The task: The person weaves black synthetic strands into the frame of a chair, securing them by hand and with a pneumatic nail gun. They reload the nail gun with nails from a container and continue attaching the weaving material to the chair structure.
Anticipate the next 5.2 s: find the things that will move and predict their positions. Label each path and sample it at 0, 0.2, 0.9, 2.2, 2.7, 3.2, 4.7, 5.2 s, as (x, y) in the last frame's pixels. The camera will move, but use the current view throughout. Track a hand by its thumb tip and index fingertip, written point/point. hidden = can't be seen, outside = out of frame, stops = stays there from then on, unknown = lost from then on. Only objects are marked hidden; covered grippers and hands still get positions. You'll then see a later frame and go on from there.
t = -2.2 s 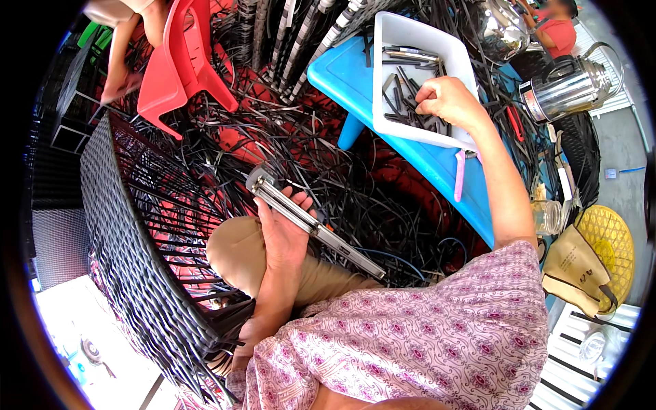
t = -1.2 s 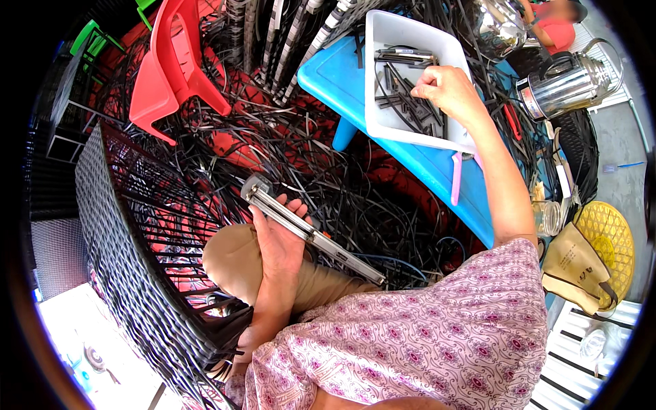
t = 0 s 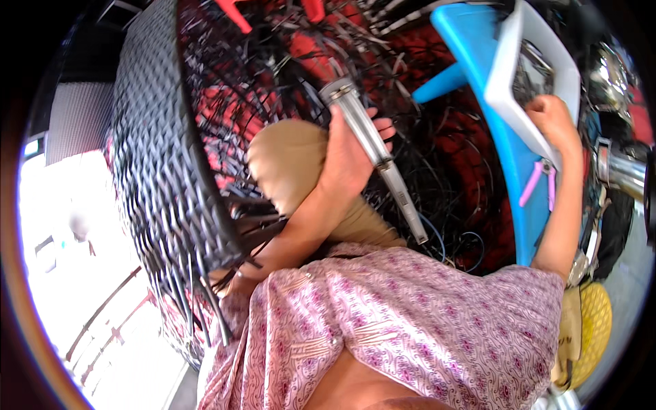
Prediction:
short dark strip of nails: hidden hidden (511, 110) (349, 103) (352, 103) (352, 98) hidden hidden
left hand: (329, 109)/(374, 113) (322, 111)/(371, 112) (325, 109)/(371, 110) (318, 110)/(369, 101) (319, 108)/(375, 103) (318, 106)/(377, 108) (327, 103)/(374, 117) (313, 104)/(373, 106)
right hand: (529, 115)/(529, 113) (531, 110)/(531, 107) (526, 124)/(506, 90) (351, 101)/(356, 88) (352, 97)/(356, 84) (348, 91)/(353, 77) (346, 83)/(347, 74) (353, 92)/(352, 73)

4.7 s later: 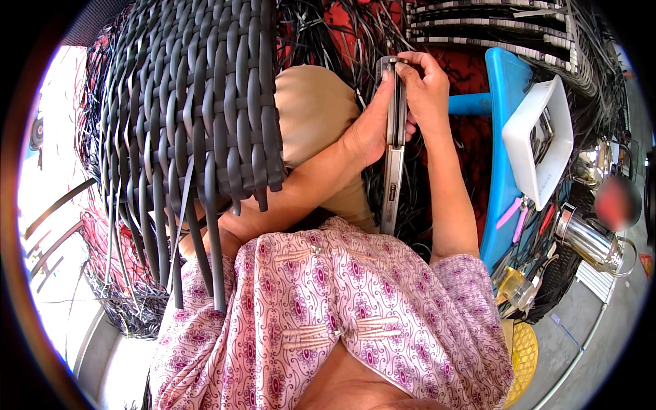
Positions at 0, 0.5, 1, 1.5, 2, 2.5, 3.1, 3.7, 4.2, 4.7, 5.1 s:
grey pneumatic nail gun: (395, 128) (395, 127) (394, 127) (395, 129) (394, 129) (384, 135) (379, 141) (385, 136) (388, 131) stops
metal scissors: hidden hidden hidden hidden hidden (539, 222) (539, 222) (555, 191) (586, 249) (419, 154) (409, 142)
left hand: (380, 72)/(412, 105) (367, 67)/(414, 96) (373, 69)/(415, 97) (384, 75)/(413, 103) (373, 69)/(413, 103) (359, 67)/(403, 101) (361, 66)/(396, 100) (365, 68)/(401, 102) (365, 69)/(405, 103) (367, 71)/(408, 101) (369, 73)/(408, 101)
right hand: (401, 65)/(403, 58) (407, 76)/(410, 59) (406, 75)/(409, 61) (406, 70)/(406, 60) (410, 69)/(408, 59) (495, 191)/(498, 185) (551, 233)/(555, 229) (539, 186)/(537, 188) (586, 234)/(589, 218) (413, 168)/(423, 144) (410, 156)/(415, 137)

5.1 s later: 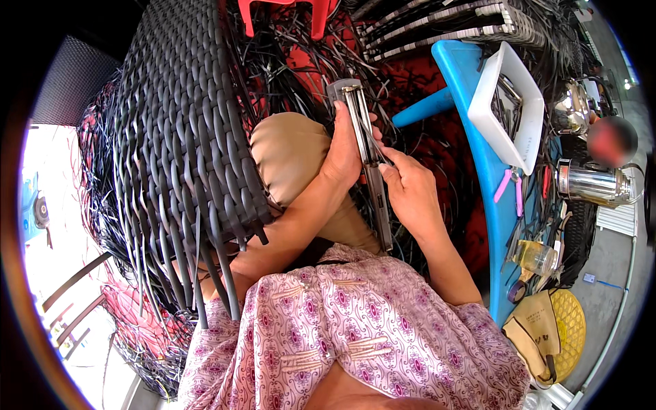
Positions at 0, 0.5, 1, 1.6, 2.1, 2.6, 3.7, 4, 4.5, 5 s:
metal scissors: (381, 154) (386, 152) (386, 155) (381, 153) (394, 155) (397, 143) (398, 140) (480, 150) (551, 189) (545, 188)
left hand: (332, 105)/(374, 119) (333, 104)/(376, 118) (331, 104)/(373, 118) (330, 104)/(371, 115) (328, 104)/(364, 114) (343, 111)/(363, 119) (359, 126)/(362, 122) stops
right hand: (387, 166)/(387, 148) (390, 164)/(392, 145) (391, 169)/(394, 152) (383, 166)/(389, 147) (391, 175)/(403, 153) (392, 163)/(398, 152) (399, 158)/(404, 144) (466, 159)/(488, 145) (537, 188)/(549, 187) (533, 187)/(545, 188)

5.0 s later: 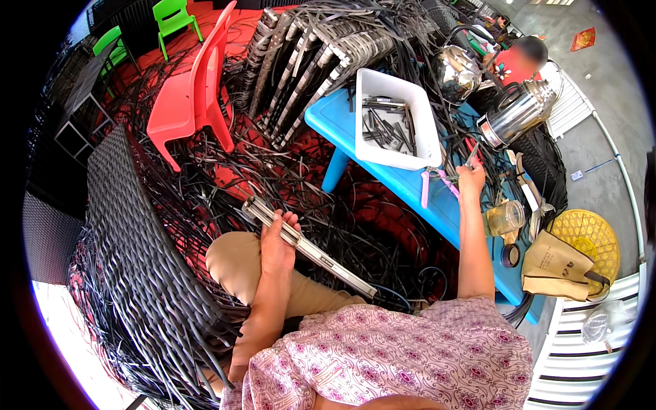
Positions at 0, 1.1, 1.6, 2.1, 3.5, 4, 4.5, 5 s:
grey pneumatic nail gun: (295, 240) (274, 180) (349, 161) (306, 226) (301, 252) stops
metal scissors: (470, 159) (459, 174) (459, 174) (459, 174) hidden hidden hidden hidden
left hand: (277, 215)/(281, 212) (315, 188)/(306, 190) (377, 191)/(365, 184) (305, 203)/(305, 197) (283, 226)/(288, 226) (287, 225)/(291, 225) stops
right hand: (461, 167)/(474, 158) (369, 165)/(337, 161) (402, 178)/(382, 170) (436, 129)/(432, 112) (397, 129)/(392, 128) (388, 143)/(386, 138) (389, 128)/(388, 127) (448, 126)/(439, 122)

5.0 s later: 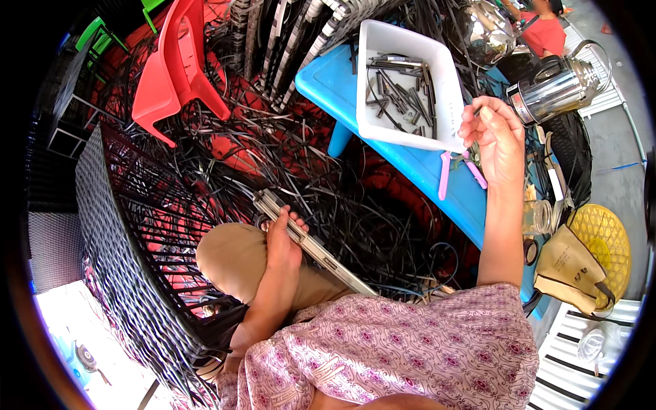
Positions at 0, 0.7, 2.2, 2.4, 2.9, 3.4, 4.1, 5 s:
right hand: (483, 108)/(470, 100) (428, 134)/(434, 127) (443, 63)/(440, 65) (427, 65)/(422, 60) (424, 56)/(418, 52) (434, 54)/(430, 47) (426, 68)/(420, 65) (418, 79)/(417, 76)

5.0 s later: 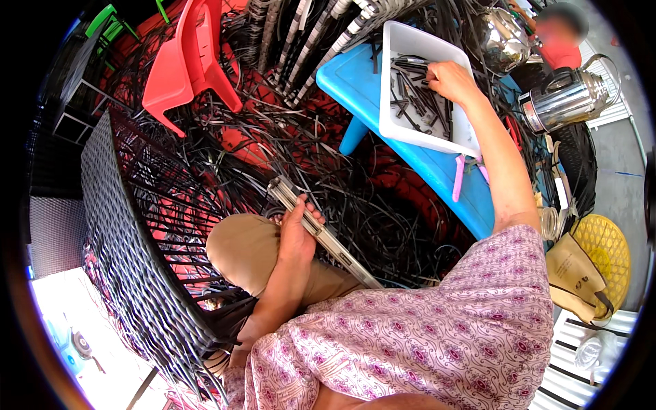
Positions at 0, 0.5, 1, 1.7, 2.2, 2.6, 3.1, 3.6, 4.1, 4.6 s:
dark strip of nails: (426, 80) (413, 123) (287, 176) (282, 183) (286, 182) (288, 182) (289, 182) (288, 183) (286, 183) hidden
left hand: (300, 200)/(305, 197) (304, 195)/(309, 192) (303, 194)/(307, 192) (308, 194)/(310, 189) (300, 195)/(304, 192) (304, 196)/(307, 192) (306, 197)/(310, 193) (306, 196)/(311, 189) (309, 198)/(310, 183) (304, 193)/(306, 182)
right hand: (435, 83)/(434, 80) (412, 123)/(405, 99) (287, 180)/(286, 168) (285, 187)/(284, 168) (286, 180)/(284, 163) (293, 189)/(287, 168) (295, 185)/(289, 167) (294, 186)/(288, 166) (293, 186)/(284, 163) (290, 186)/(273, 164)

